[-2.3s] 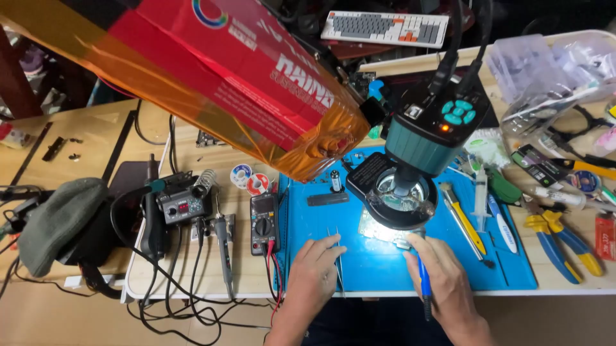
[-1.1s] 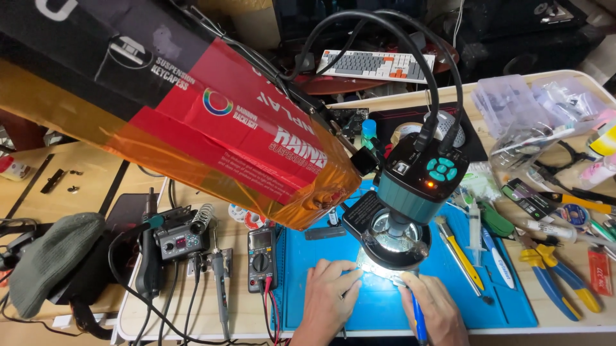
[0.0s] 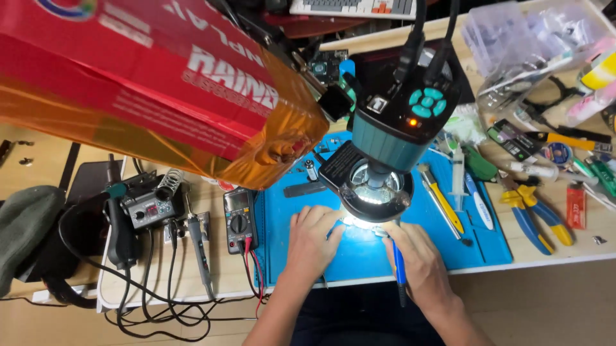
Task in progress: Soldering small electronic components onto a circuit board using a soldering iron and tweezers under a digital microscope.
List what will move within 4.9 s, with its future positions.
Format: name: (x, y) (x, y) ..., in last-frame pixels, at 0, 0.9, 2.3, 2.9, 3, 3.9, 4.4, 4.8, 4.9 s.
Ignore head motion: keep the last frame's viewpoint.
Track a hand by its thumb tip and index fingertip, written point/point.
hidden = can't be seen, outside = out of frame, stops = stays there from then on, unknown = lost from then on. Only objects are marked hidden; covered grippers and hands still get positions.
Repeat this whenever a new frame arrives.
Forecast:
blue-handled soldering iron: (398, 261) (401, 263) (396, 258) (411, 254) (419, 257) (350, 282) (319, 269) stops
clear plastic syringe: (458, 177) (458, 177) (458, 177) (458, 177) (458, 177) (458, 171) (460, 169) (426, 229) (420, 240)
left hand: (340, 225)/(344, 214) (343, 222)/(343, 227) (342, 222)/(343, 222) (339, 229)/(343, 212) (341, 233)/(340, 216) (354, 311)/(352, 311) (320, 296)/(320, 295) (320, 293)/(319, 291) (319, 292)/(318, 290)
right hand: (383, 240)/(381, 225) (387, 237)/(384, 228) (385, 243)/(380, 221) (403, 251)/(401, 228) (413, 256)/(410, 234) (450, 204)/(453, 182) (462, 187)/(454, 190) (435, 247)/(430, 241) (431, 252)/(422, 242)

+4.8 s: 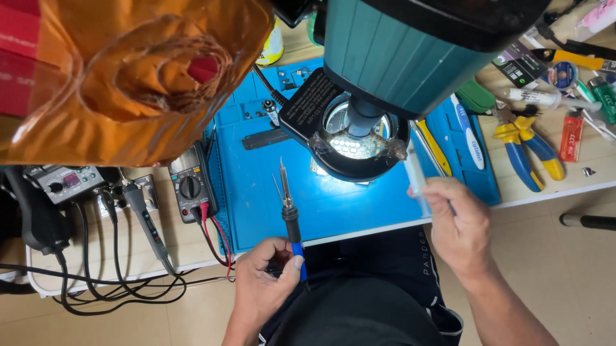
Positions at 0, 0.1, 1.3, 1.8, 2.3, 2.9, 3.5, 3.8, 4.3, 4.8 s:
clear plastic syringe: (416, 178) (409, 190) (412, 190) (401, 185) (393, 180) (396, 185) (398, 182) (395, 181) (393, 176) (392, 175)
left hand: (297, 259)/(295, 256) (296, 258)/(294, 255) (299, 255)/(294, 257) (302, 255)/(301, 253) (305, 255)/(301, 250) (301, 254)/(297, 257) (300, 256)/(300, 256) (304, 252)/(302, 254) (307, 252)/(304, 249) (309, 252)/(304, 248)
right hand: (429, 200)/(422, 193) (423, 205)/(413, 194) (441, 209)/(417, 182) (433, 191)/(406, 173) (434, 186)/(407, 173) (440, 191)/(408, 176) (434, 188)/(404, 174) (435, 185)/(401, 171) (429, 174)/(400, 164) (429, 174)/(399, 164)

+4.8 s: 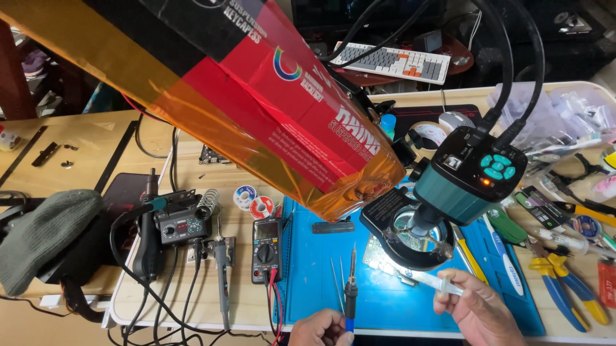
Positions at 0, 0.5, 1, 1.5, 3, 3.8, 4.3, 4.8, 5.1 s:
blue-handled soldering iron: (350, 301) (351, 301) (351, 301) (351, 300) (351, 301) (361, 320) (403, 332) (456, 345) (489, 338)
clear plastic syringe: (434, 282) (433, 281) (434, 282) (434, 282) (434, 282) (503, 252) (494, 251) stops
left hand: (355, 335)/(351, 330) (354, 335)/(351, 329) (355, 335)/(351, 330) (356, 335)/(351, 329) (355, 336)/(351, 331) outside unknown
right hand: (469, 286)/(440, 274) (469, 287)/(440, 274) (469, 285)/(440, 274) (469, 286)/(441, 274) (470, 286)/(441, 273) (475, 285)/(488, 261) (464, 314)/(485, 330) outside/(447, 340) (473, 341)/(481, 325)

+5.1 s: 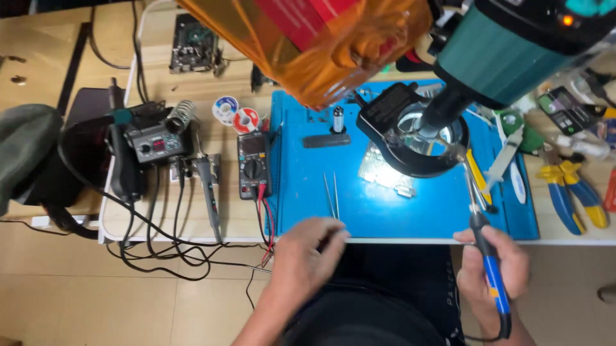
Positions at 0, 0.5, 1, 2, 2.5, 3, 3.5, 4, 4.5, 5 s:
blue-handled soldering iron: (484, 245) (464, 222) (474, 212) (470, 218) (464, 220) (457, 216) stops
metal tweezers: (333, 202) (333, 205) (335, 192) (351, 179) stops
left hand: (346, 233)/(344, 230) (320, 214)/(341, 202) (350, 196)/(350, 182) (366, 177)/(361, 173) (374, 176)/(370, 164) (372, 175)/(367, 176) (370, 177)/(360, 184) stops
right hand: (467, 248)/(478, 233) (446, 220)/(460, 202) (458, 212)/(461, 194) (458, 214)/(458, 200) (453, 213)/(454, 200) (449, 211)/(451, 199) (445, 215)/(448, 198) stops

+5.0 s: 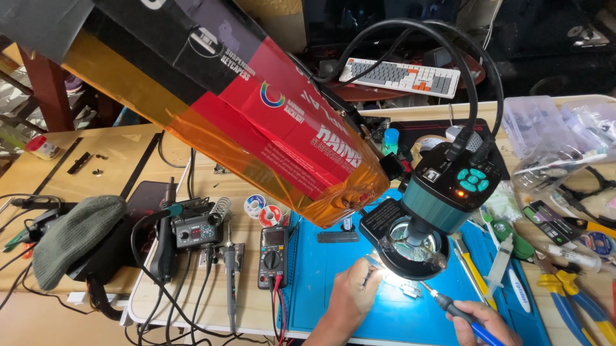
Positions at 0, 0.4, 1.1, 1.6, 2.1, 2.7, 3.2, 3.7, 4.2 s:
right hand: (454, 321)/(455, 300) (454, 319)/(455, 301) (454, 317)/(455, 300) (454, 317)/(455, 300) (455, 316)/(455, 300) (456, 316)/(457, 300) (457, 315)/(458, 301) (457, 317)/(457, 301) (453, 297)/(449, 288)

